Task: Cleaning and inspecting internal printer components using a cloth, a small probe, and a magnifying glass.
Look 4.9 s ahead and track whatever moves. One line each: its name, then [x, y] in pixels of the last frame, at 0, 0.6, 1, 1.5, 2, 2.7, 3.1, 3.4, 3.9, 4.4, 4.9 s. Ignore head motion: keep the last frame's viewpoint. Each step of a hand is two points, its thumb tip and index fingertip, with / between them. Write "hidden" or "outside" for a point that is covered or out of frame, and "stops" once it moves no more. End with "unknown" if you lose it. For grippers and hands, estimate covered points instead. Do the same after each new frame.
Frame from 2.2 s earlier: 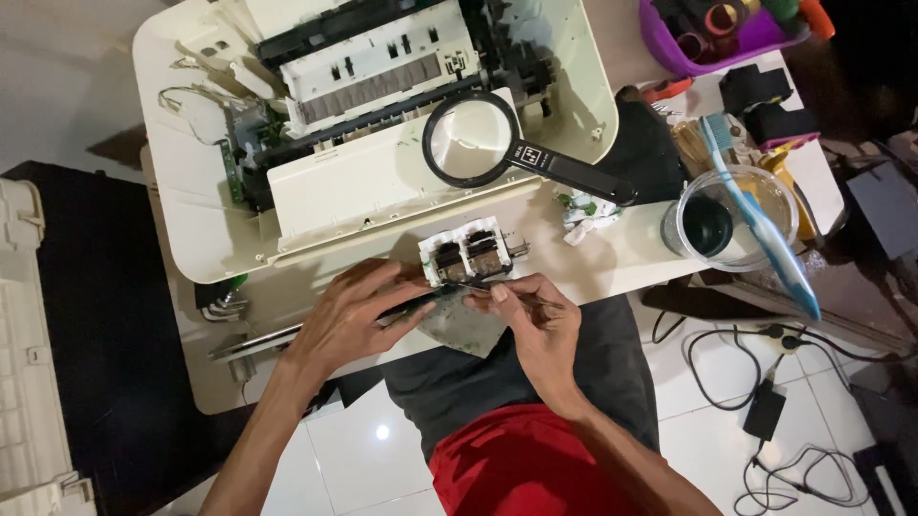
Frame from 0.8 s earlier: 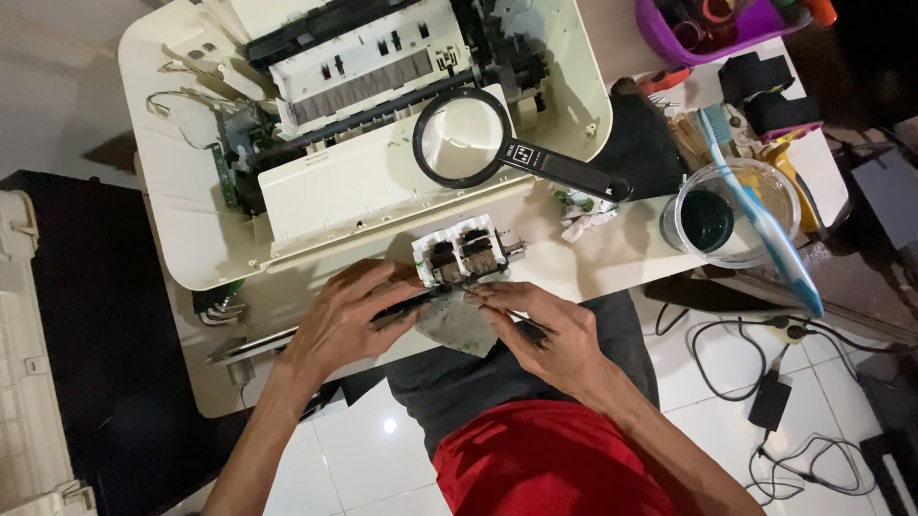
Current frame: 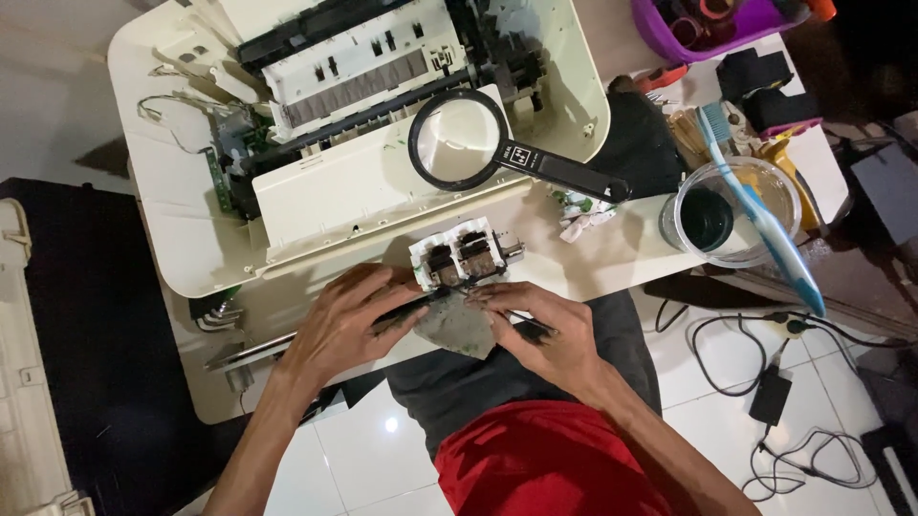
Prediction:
thin metal probe: [508, 311] [510, 314] [502, 335] [504, 314] [506, 318] [509, 302] [510, 301] [510, 306] [511, 316] [484, 324] [482, 347]
left hand: [412, 310]/[426, 295] [412, 309]/[423, 292] [408, 309]/[419, 293] [418, 313]/[415, 308] [421, 311]/[413, 308] [414, 307]/[425, 291] [416, 307]/[427, 292] [407, 310]/[418, 291] [405, 303]/[419, 276] [410, 314]/[416, 292] [416, 315]/[419, 303]
right hand: [482, 316]/[481, 299] [476, 311]/[474, 293] [476, 321]/[464, 316] [471, 308]/[480, 294] [474, 308]/[475, 300] [470, 295]/[476, 284] [502, 285]/[491, 277] [504, 329]/[479, 331] [511, 323]/[493, 328] [469, 332]/[458, 324] [459, 334]/[448, 324]

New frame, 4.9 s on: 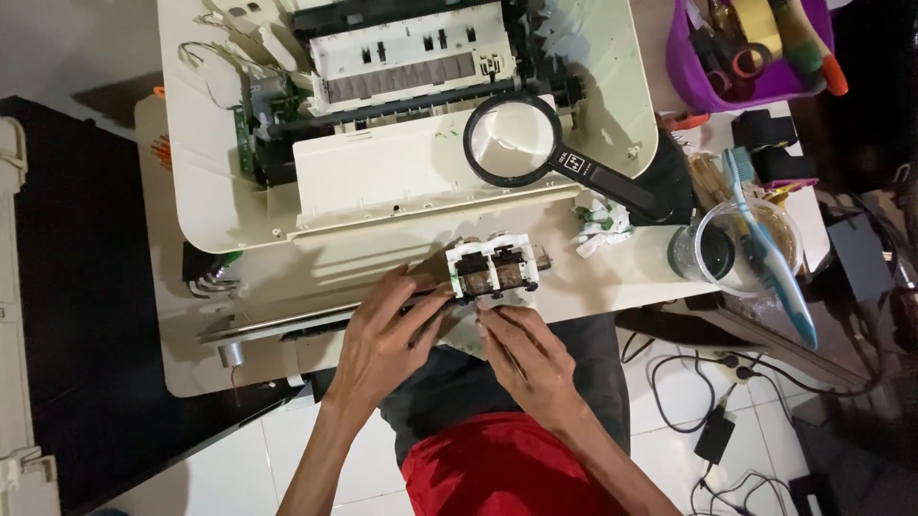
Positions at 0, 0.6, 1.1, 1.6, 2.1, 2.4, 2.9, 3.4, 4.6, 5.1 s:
printer carriage assembly with metal rail: [472, 275] [471, 276] [473, 283] [471, 297] [472, 302] [474, 300] [471, 288] [471, 276] [472, 266] [475, 270]
thin metal probe: [506, 344] [516, 340] [557, 404] [517, 400] [537, 384] [560, 388] [598, 315] [505, 340] [494, 323] [492, 327]
left hand: [438, 307]/[447, 294] [436, 309]/[455, 292] [438, 312]/[445, 303] [446, 324]/[441, 314] [450, 330]/[444, 318] [450, 325]/[450, 313] [441, 315]/[461, 302] [438, 309]/[453, 295] [421, 305]/[450, 285] [422, 309]/[457, 285]
right hand: [483, 330]/[477, 317] [495, 331]/[492, 321] [545, 376]/[521, 384] [483, 383]/[513, 396] [509, 368]/[513, 373] [574, 366]/[527, 384] [562, 304]/[538, 305] [504, 315]/[491, 315] [496, 300]/[472, 290] [519, 298]/[467, 289]

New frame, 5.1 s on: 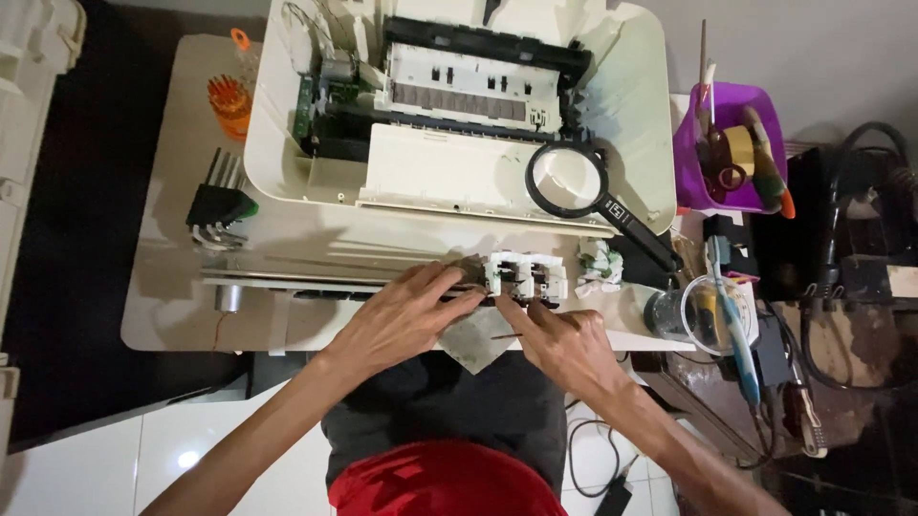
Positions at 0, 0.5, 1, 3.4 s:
printer carriage assembly with metal rail: [505, 281] [504, 285] [503, 280] [500, 301]
left hand: [442, 307]/[486, 291] [439, 309]/[492, 291] [441, 301]/[492, 284] [454, 323]/[484, 298]
right hand: [538, 315]/[494, 296] [529, 316]/[494, 294] [527, 313]/[491, 297] [614, 366]/[623, 325]

